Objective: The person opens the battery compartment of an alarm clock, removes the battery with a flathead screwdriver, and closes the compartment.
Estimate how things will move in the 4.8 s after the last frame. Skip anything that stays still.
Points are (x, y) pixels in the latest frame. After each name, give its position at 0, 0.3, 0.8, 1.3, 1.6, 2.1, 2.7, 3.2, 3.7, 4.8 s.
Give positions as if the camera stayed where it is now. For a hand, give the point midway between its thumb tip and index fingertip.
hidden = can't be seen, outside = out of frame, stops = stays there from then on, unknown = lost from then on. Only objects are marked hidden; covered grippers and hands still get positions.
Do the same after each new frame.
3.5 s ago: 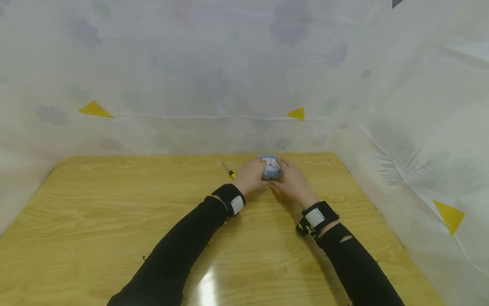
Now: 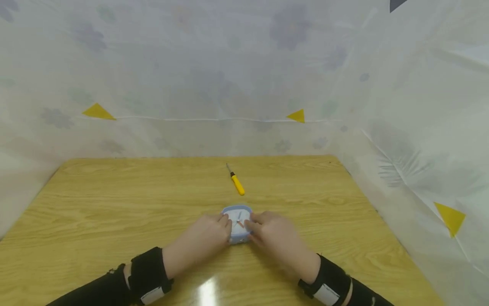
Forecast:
light blue alarm clock: (238, 224) (232, 230) (230, 233) (230, 233) (230, 233) (229, 235) (230, 236) (231, 236) (230, 234) (230, 231)
left hand: (230, 230) (222, 234) (222, 237) (223, 242) (221, 238) (222, 242) (222, 241) (224, 237) (223, 231) (221, 232)
right hand: (249, 231) (242, 239) (240, 241) (241, 238) (242, 238) (242, 241) (243, 240) (244, 234) (244, 230) (243, 224)

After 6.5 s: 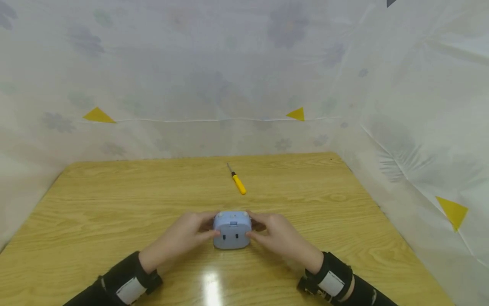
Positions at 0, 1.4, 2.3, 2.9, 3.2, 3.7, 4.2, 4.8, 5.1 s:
light blue battery cover: (232, 227) (231, 218) stops
left hand: (223, 223) (223, 220) (221, 225) (221, 228) (225, 233) stops
right hand: (247, 224) (248, 224) (246, 226) (246, 226) (246, 226) (246, 226) (246, 221) (234, 214) (230, 217)

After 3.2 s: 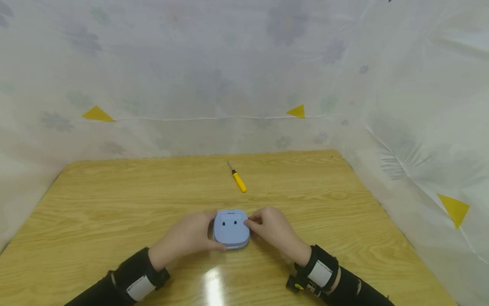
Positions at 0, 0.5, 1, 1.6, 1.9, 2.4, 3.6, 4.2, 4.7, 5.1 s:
light blue battery cover: (231, 217) (231, 217) (231, 217) (231, 217) (229, 216) (229, 216) (227, 214) (240, 208) (251, 203) (263, 198)
right hand: (247, 224) (247, 225) (246, 220) (234, 213) (230, 215) (230, 216) (231, 212) (240, 208) (255, 199) (268, 194)

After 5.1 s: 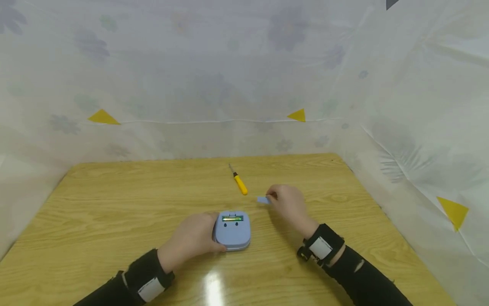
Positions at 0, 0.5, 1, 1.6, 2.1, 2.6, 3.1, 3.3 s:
light blue battery cover: (264, 200) (274, 199) (280, 200) stops
right hand: (269, 196) (278, 195) (284, 197) (285, 198) (285, 199) (285, 198) stops

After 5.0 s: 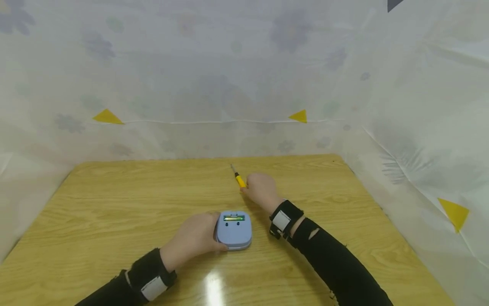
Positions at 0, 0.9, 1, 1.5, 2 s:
yellow-handled screwdriver: (241, 181) (239, 181) (239, 181) (240, 179) (245, 171)
right hand: (248, 191) (248, 191) (249, 190) (249, 187) (254, 177)

